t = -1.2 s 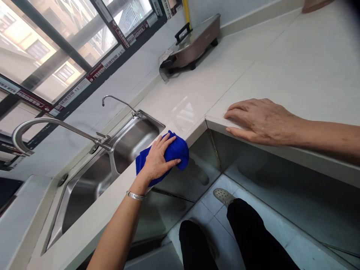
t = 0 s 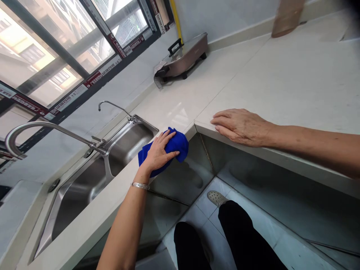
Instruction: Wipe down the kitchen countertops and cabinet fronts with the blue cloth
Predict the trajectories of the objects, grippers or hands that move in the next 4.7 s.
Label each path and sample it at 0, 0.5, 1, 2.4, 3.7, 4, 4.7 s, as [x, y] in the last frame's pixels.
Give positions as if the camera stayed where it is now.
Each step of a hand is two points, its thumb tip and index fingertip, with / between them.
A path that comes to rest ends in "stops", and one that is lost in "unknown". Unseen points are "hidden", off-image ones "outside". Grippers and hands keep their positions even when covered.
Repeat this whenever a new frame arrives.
blue cloth: [165, 151] [141, 177] [111, 210] [82, 243] [170, 138] [170, 134] [171, 125]
left hand: [178, 153]/[175, 133] [155, 179]/[151, 158] [124, 214]/[119, 191] [97, 239]/[89, 219] [180, 128]/[177, 121] unknown
right hand: [216, 128]/[208, 128] [217, 130]/[209, 130] [217, 131]/[213, 131] [217, 132]/[215, 127] [216, 125]/[209, 114] [216, 127]/[208, 113] [214, 128]/[211, 122]

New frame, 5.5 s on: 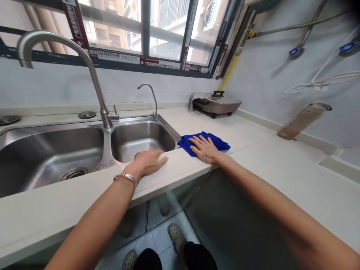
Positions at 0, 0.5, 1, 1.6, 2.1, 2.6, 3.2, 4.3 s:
blue cloth: [202, 144] [206, 130] [245, 143] [283, 184] outside [314, 179] [278, 153] [202, 144]
left hand: [168, 157]/[164, 155] [170, 153]/[168, 154] [154, 139]/[153, 143] [151, 147]/[145, 154] [151, 147]/[145, 152] [149, 148]/[145, 152] [152, 150]/[148, 157] [150, 151]/[149, 158]
right hand: [191, 146]/[189, 140] [193, 130]/[195, 126] [230, 140]/[234, 137] [274, 192]/[265, 174] outside [297, 173]/[293, 166] [258, 142]/[264, 145] [194, 145]/[190, 138]

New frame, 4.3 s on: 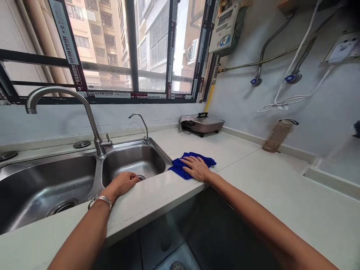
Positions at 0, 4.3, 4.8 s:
blue cloth: [191, 165] outside outside
right hand: [183, 167]/[180, 160] outside outside/[353, 259]

